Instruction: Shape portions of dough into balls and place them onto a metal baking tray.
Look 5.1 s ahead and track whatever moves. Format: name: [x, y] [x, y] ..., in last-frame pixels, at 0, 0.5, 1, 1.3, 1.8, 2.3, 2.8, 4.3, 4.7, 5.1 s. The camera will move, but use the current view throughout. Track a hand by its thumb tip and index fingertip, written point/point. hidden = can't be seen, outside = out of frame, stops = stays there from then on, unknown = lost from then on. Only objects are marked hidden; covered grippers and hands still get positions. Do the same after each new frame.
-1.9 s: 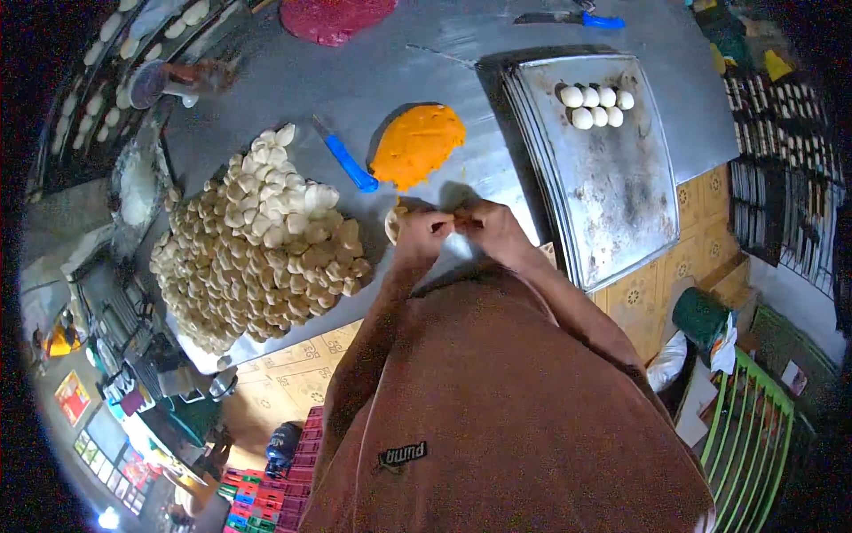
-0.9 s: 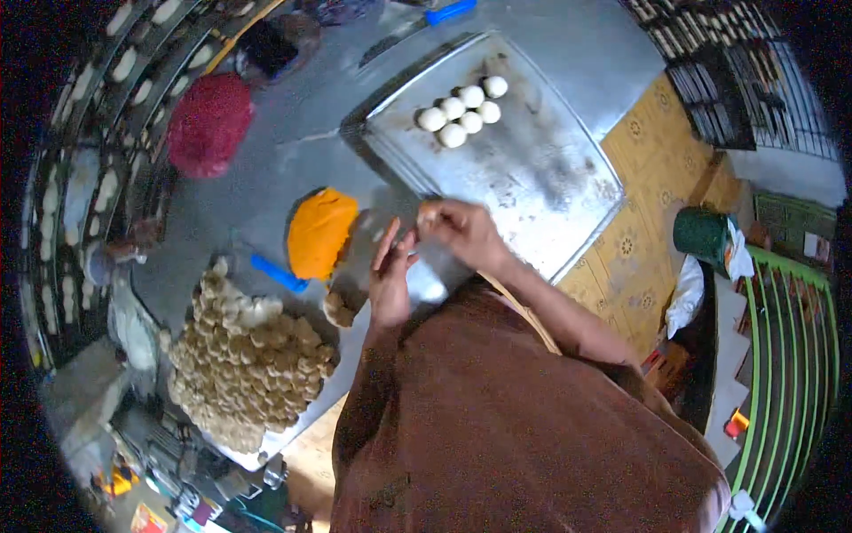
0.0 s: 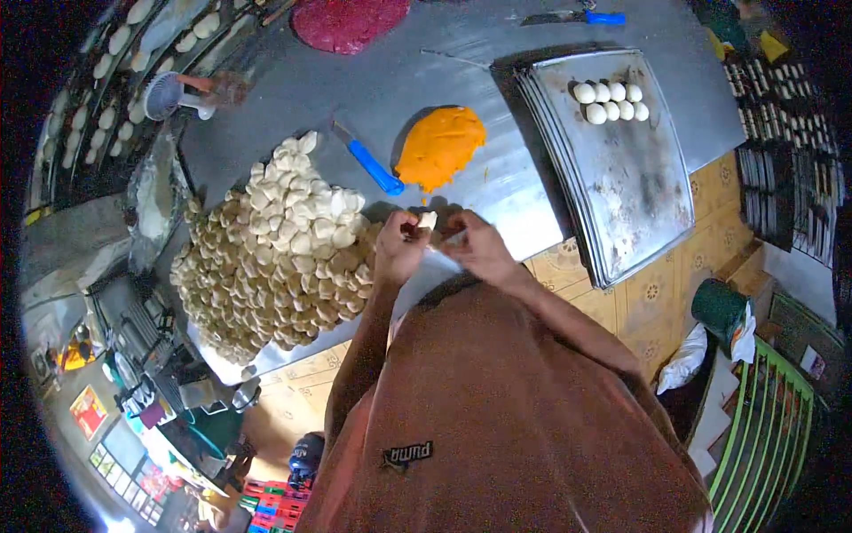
white dough ball: hidden [372, 202] [452, 227] [458, 218] [467, 203] [477, 208] [490, 219] [645, 94] stops
white dough ball: [426, 221] [410, 220] [410, 220] [410, 220] [410, 220] [410, 220] [410, 220] [411, 220] [425, 242] [457, 231]
left hand: [425, 231]/[414, 222] [366, 218]/[369, 205] [451, 233]/[450, 226] [452, 209]/[456, 202] [464, 214]/[466, 200] [479, 216]/[481, 206] [482, 225]/[481, 209] [408, 228]/[399, 213] [425, 245]/[417, 225] [455, 231]/[455, 223]
right hand: [446, 242]/[452, 219] [462, 203]/[454, 184] [482, 152]/[480, 141] [475, 172]/[479, 182] [481, 210]/[474, 202] [487, 216]/[478, 203] [494, 221]/[496, 218] [616, 117]/[617, 106] [491, 147]/[486, 126] [482, 143]/[484, 136]

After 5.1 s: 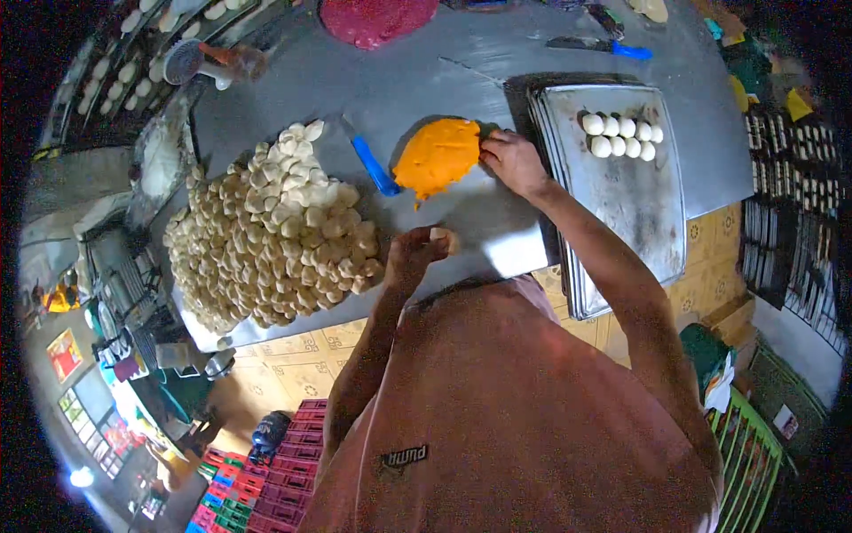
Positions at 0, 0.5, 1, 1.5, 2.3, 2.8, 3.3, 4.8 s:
white dough ball: [443, 240] [425, 225] [433, 226] [458, 235] [494, 236] [499, 226] [579, 188] [659, 152]
left hand: [443, 240]/[445, 232] [424, 233]/[422, 222] [435, 241]/[441, 226] [459, 235]/[463, 225] [490, 235]/[491, 223] [488, 234]/[481, 200] [535, 212]/[538, 186] [435, 216]/[437, 208]
right hand: [484, 158]/[487, 150] [461, 240]/[456, 235] [445, 231]/[447, 217] [469, 235]/[466, 224] [499, 240]/[502, 228] [501, 232]/[501, 221] [579, 194]/[582, 182] [475, 198]/[474, 199]

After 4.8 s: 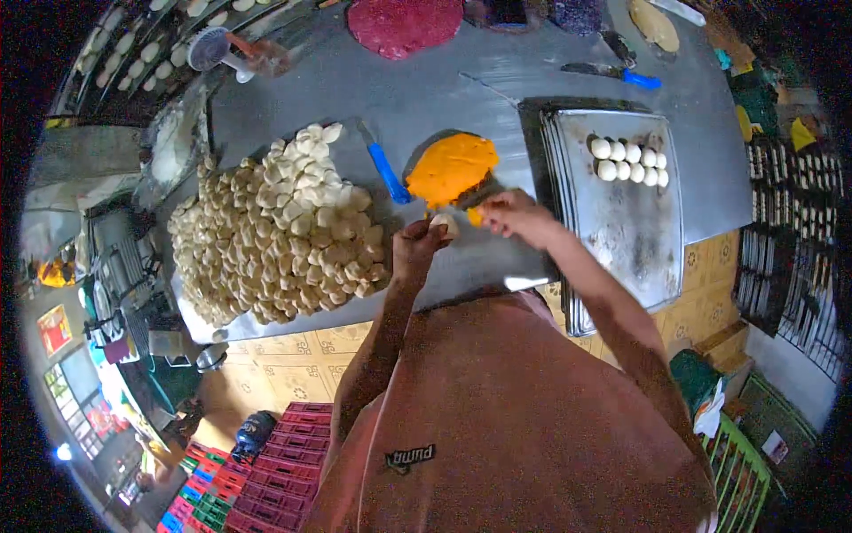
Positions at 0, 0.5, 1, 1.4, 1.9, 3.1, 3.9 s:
white dough ball: [443, 225] [460, 219] [465, 234] [466, 245] [477, 244] [664, 165] [670, 166]
left hand: [443, 227]/[445, 219] [457, 223]/[463, 214] [463, 243]/[466, 233] [465, 253]/[469, 245] [476, 265]/[471, 235] [469, 224]/[471, 213] [413, 247]/[412, 230]
right hand: [482, 212]/[481, 214] [487, 234]/[478, 216] [470, 244]/[470, 231] [477, 251]/[473, 238] [479, 248]/[479, 247] [668, 162]/[670, 155] [486, 200]/[484, 186]

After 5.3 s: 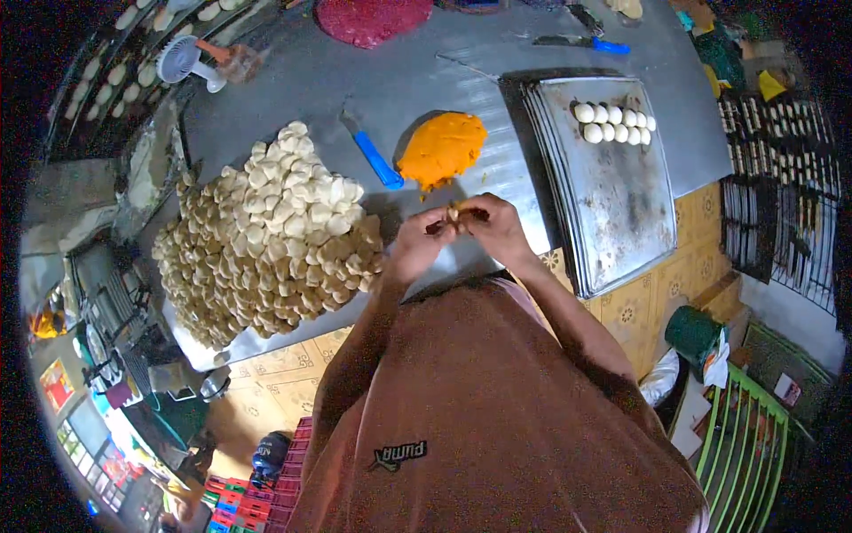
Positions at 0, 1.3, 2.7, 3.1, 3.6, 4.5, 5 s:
metal baking tray: [611, 179] [611, 179] [611, 179] [611, 179] [611, 179] [591, 173] [600, 181]
white dough ball: [454, 215] [464, 214] [642, 124] [643, 131] stops
cluster of six dough balls: [603, 123] [603, 123] [583, 113] [590, 126] [586, 126] stops
left hand: [456, 229]/[459, 220] [454, 221]/[447, 200] [622, 140]/[622, 107] [587, 145]/[583, 93] [572, 143]/[577, 103] [550, 209]/[520, 176] [424, 169]/[402, 142]
right hand: [464, 224]/[458, 210] [470, 220]/[469, 206] [639, 130]/[634, 110] [665, 130]/[662, 126] [603, 134]/[606, 116] [645, 145]/[638, 139] [662, 150]/[667, 140]

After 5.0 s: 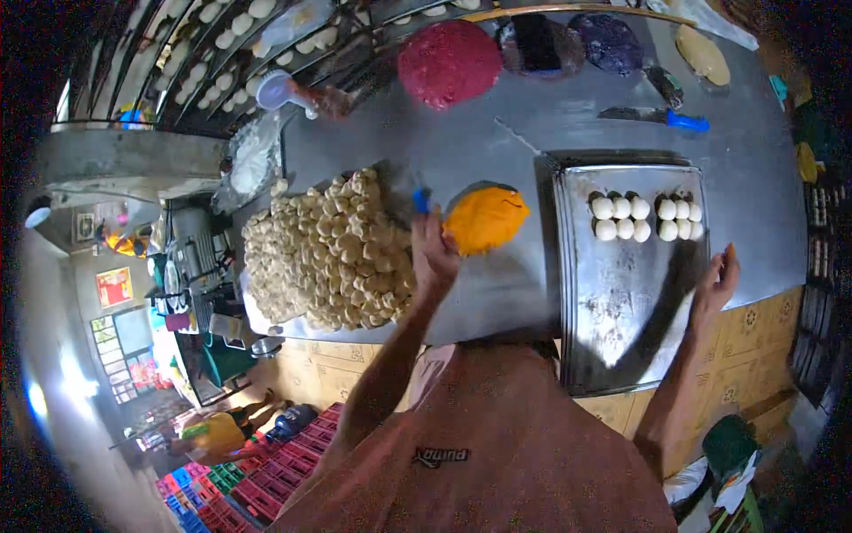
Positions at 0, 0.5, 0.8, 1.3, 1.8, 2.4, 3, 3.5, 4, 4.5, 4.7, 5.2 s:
blue-handled knife: [421, 200] [420, 167] [413, 179] stops
mound of orange filling: [485, 220] [476, 219] [474, 245] [459, 219] stops
white dough ball: hidden hidden hidden hidden [366, 174] [407, 282] [446, 271] [451, 280] [467, 299] [473, 305] [474, 298] [524, 301]
left hand: [461, 236]/[445, 209] [431, 214]/[431, 190] [469, 271]/[460, 244] [447, 236]/[444, 221] [369, 185]/[374, 177] [408, 280]/[411, 273] [452, 276]/[460, 269] [450, 288]/[457, 280] [466, 301]/[468, 294] [470, 321]/[470, 286] [470, 303]/[468, 270] [509, 305]/[515, 291]
right hand: [715, 255]/[725, 243] [499, 201]/[511, 184] [499, 257]/[513, 253] [498, 241]/[502, 223] [496, 283]/[498, 272] [487, 261]/[491, 254] [464, 295]/[457, 282] [454, 294]/[456, 277] [471, 304]/[474, 301] [479, 309]/[482, 304] [481, 298]/[483, 295] [524, 308]/[527, 302]

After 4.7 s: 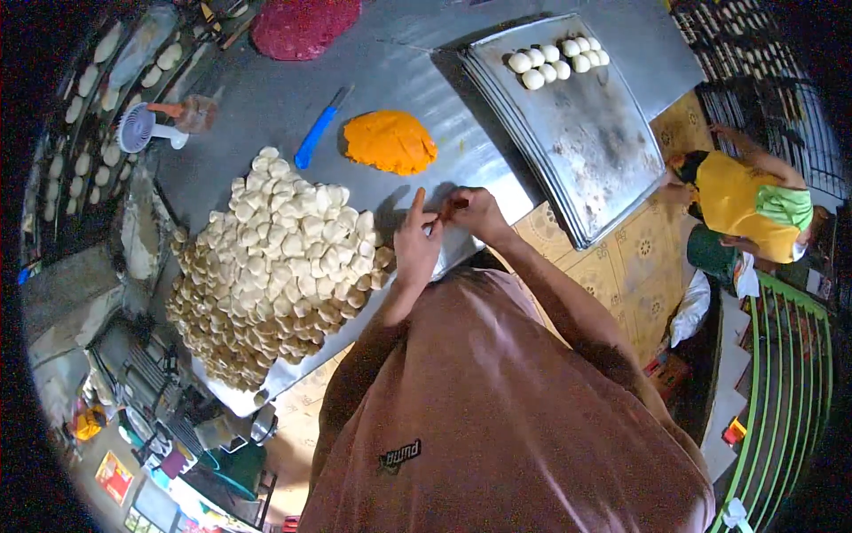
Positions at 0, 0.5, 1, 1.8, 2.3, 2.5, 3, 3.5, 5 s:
white dough ball: [443, 213] [495, 184] [561, 127] stops
white dough ball: hidden hidden hidden [398, 216] [428, 200] [432, 204] [425, 212] [443, 222] [571, 144]
left hand: [441, 223]/[422, 189] [481, 200]/[476, 187] [395, 222]/[386, 206] [404, 217]/[388, 206] [426, 211]/[426, 199] [434, 216]/[433, 204] [431, 220]/[426, 213] [439, 223]/[439, 218] [420, 228]/[419, 212]
right hand: [448, 213]/[447, 210] [502, 187]/[501, 181] [553, 134]/[557, 125] [438, 166]/[437, 159] [438, 200]/[434, 200] [439, 206]/[434, 201] [441, 224]/[432, 213] [454, 222]/[453, 216] [571, 143]/[580, 129]

